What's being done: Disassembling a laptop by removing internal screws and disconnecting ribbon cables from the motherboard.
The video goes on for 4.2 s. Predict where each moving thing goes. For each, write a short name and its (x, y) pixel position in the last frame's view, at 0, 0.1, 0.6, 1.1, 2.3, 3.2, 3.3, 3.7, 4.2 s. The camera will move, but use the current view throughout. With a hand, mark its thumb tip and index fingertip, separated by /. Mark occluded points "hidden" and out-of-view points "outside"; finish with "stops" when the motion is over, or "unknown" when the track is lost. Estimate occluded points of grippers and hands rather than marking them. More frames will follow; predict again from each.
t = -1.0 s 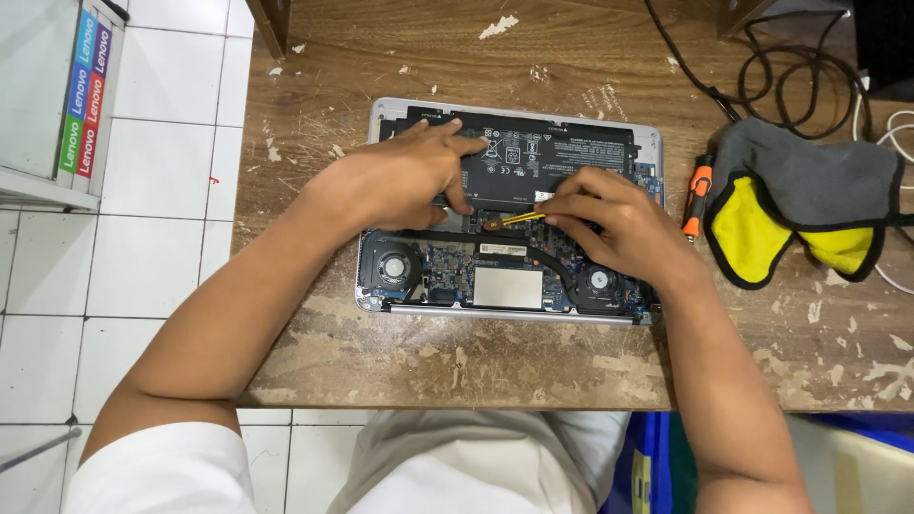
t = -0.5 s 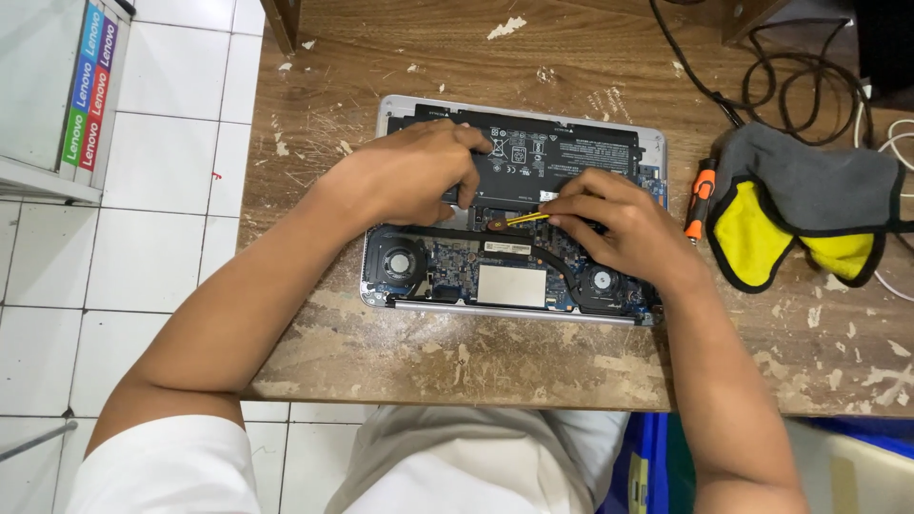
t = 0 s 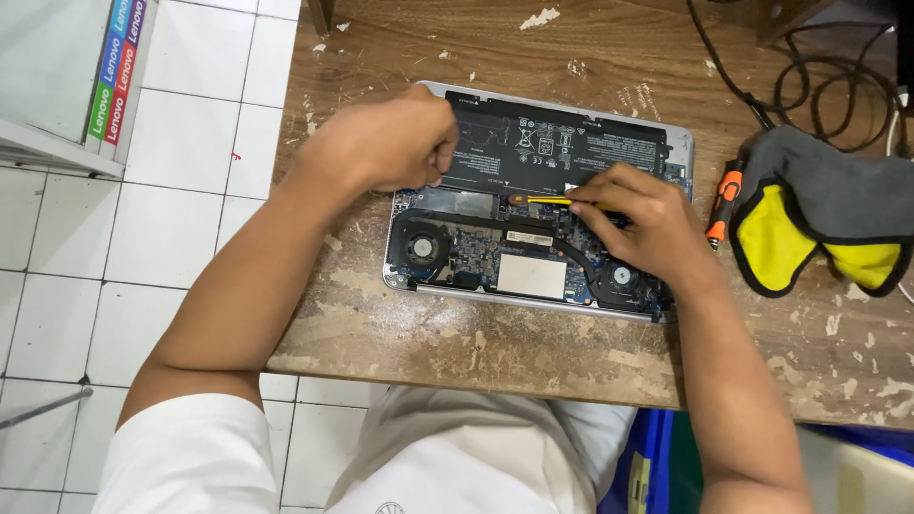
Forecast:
yellow tweezers: (551, 201) (551, 196) (559, 200) (552, 205) (524, 219) (564, 221) stops
left hand: (420, 176)/(432, 182) (450, 175)/(465, 183) (471, 204)/(484, 202) (474, 209)/(479, 205) (484, 196)/(496, 205) (474, 228)/(504, 201) (476, 228)/(505, 199) (500, 216)/(501, 203) (527, 203)/(531, 204)
right hand: (572, 208)/(572, 200) (571, 204)/(572, 197) (577, 203)/(575, 203) (573, 208)/(569, 204) (537, 220)/(548, 229) (576, 225)/(592, 230) (560, 225)/(572, 228) (572, 224)/(587, 229) (574, 225)/(580, 230)

